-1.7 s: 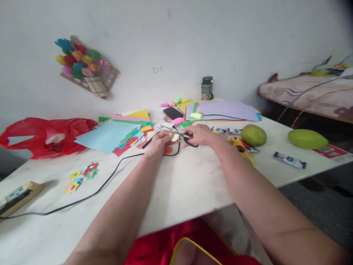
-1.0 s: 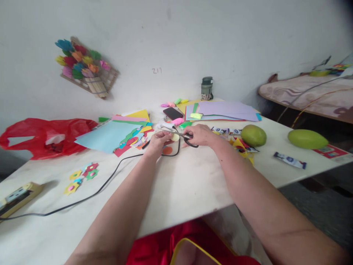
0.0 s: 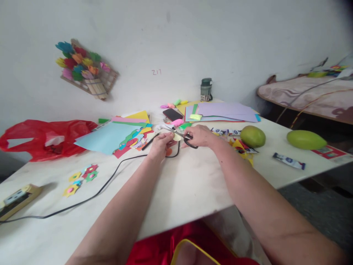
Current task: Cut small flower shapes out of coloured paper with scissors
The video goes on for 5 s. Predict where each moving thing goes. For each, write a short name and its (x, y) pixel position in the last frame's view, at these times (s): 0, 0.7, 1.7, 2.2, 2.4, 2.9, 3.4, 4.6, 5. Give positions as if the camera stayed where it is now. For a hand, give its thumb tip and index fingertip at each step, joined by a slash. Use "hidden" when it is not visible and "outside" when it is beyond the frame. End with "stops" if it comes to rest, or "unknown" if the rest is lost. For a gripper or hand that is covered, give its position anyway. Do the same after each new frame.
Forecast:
black-handled scissors: (183, 135) (189, 135) (186, 130) (190, 129) (186, 130) (188, 128) (186, 130) (187, 131) (188, 136)
left hand: (175, 134)/(173, 136) (180, 134)/(178, 134) (185, 141)/(181, 134) (184, 141)/(180, 134) (184, 141)/(180, 133) (182, 139)/(177, 140) (185, 144)/(181, 135) (177, 135)/(174, 135) (177, 136)/(172, 136)
right hand: (182, 145)/(185, 137) (188, 142)/(192, 139) (186, 138)/(182, 131) (184, 137)/(185, 130) (184, 138)/(183, 131) (182, 136)/(185, 129) (182, 138)/(181, 130) (183, 138)/(187, 134) (187, 143)/(189, 143)

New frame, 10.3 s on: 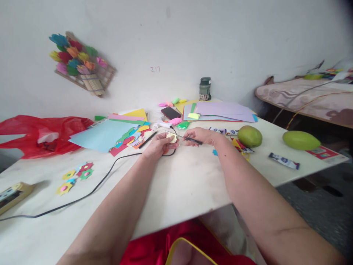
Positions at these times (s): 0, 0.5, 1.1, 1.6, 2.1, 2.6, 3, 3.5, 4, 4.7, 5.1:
right hand: (186, 143)/(184, 143) (186, 142)/(184, 144) (186, 143)/(185, 144) (186, 142)/(185, 144) (184, 145)/(184, 143) (183, 147)/(184, 141) (181, 142)/(182, 142) (181, 144)/(182, 142) (178, 144)/(184, 142) (180, 143)/(186, 142) (182, 142)/(188, 142)

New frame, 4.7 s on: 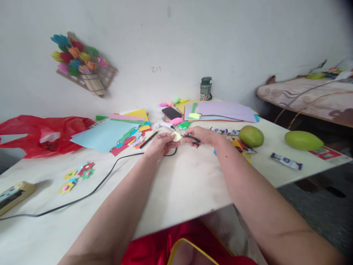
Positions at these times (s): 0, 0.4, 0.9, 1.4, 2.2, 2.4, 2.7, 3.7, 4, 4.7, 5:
right hand: (181, 143)/(187, 142) (183, 142)/(189, 142) (186, 143)/(194, 143) (187, 141)/(194, 142) (186, 142)/(192, 143) (186, 143)/(192, 144) (187, 143)/(192, 144) (186, 144)/(187, 145) stops

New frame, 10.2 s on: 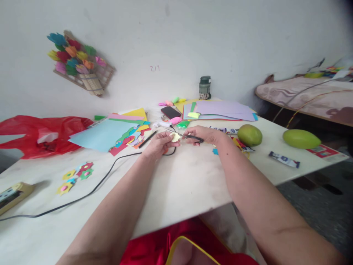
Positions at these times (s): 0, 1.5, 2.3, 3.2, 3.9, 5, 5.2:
right hand: (186, 143)/(184, 142) (188, 141)/(188, 141) (186, 142)/(189, 144) (187, 137)/(195, 140) (188, 144)/(191, 145) stops

